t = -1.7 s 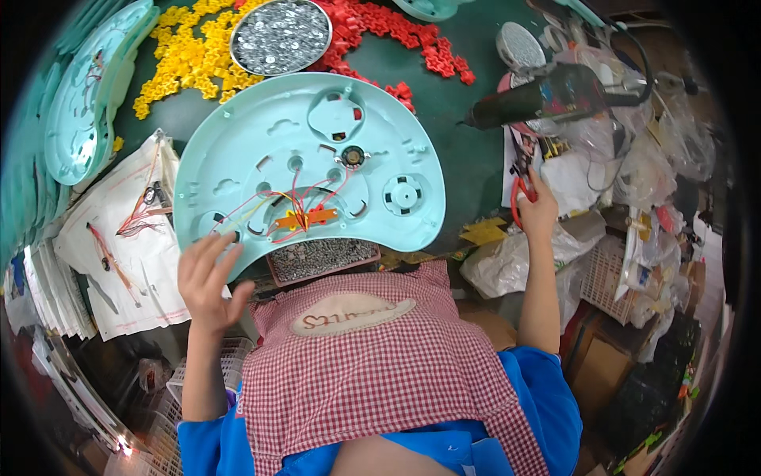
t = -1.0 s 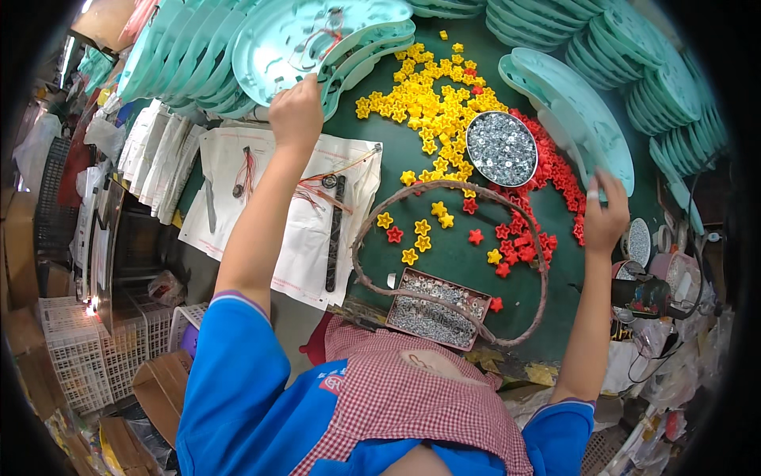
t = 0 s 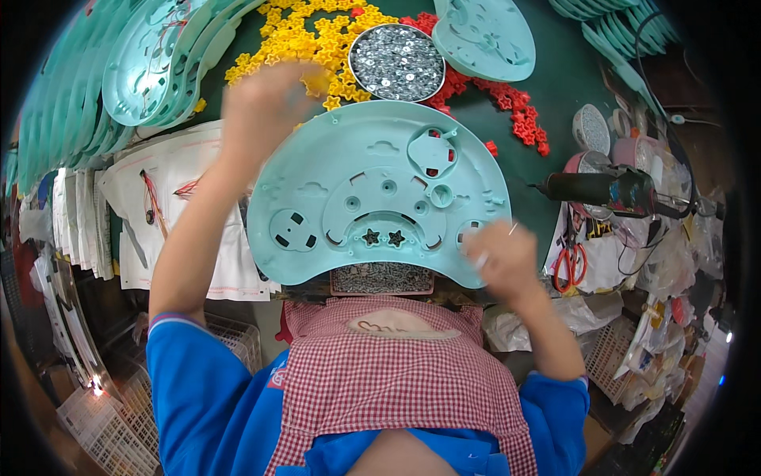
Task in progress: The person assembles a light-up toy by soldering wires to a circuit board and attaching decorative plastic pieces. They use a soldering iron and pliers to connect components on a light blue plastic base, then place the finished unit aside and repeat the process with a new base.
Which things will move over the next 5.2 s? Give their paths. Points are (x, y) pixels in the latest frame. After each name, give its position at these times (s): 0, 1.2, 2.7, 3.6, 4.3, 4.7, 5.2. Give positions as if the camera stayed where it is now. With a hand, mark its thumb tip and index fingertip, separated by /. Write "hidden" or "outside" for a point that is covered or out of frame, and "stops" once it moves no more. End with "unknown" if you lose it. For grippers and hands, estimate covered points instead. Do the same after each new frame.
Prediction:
orange circuit board with wires and speaker: (190, 188) (190, 188) (190, 188) (190, 188) (190, 188) (217, 183) (248, 206)
dark electric screwdriver: (601, 190) (601, 190) (601, 190) (601, 190) (601, 190) (602, 177) (583, 268)
left hand: (317, 93)/(318, 74) (271, 168)/(261, 152) (354, 279)/(356, 273) (374, 226)/(379, 226) (379, 224)/(380, 217) (219, 182)/(224, 167) unknown
right hand: (468, 240)/(473, 244) (424, 257)/(411, 240) (404, 290)/(392, 279) (419, 227)/(418, 221) (448, 230)/(447, 215) (605, 189)/(586, 156) (610, 320)/(560, 197)

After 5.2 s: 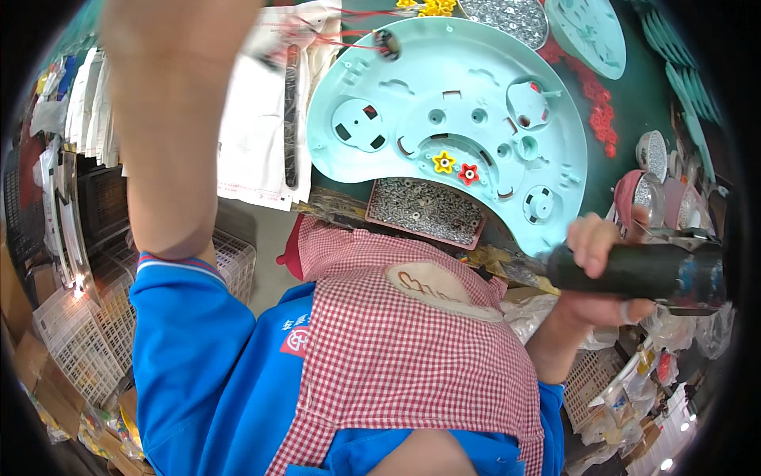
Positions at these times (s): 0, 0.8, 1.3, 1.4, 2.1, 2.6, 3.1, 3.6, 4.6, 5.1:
orange circuit board with wires and speaker: (326, 90) (443, 171) (464, 201) (465, 199) (499, 157) (466, 173) (466, 175) (463, 171) (448, 164) (451, 168)
dark electric screwdriver: (636, 271) (574, 267) (591, 265) (589, 265) (583, 214) (623, 256) (573, 205) (590, 204) (588, 209) (594, 226)
right hand: (654, 329)/(640, 190) (578, 350)/(598, 181) (612, 370)/(634, 186) (608, 375)/(633, 184) (560, 247)/(522, 154) (642, 328)/(620, 143) (565, 273)/(575, 102) (632, 323)/(617, 99) (635, 342)/(633, 102) (627, 362)/(640, 124)

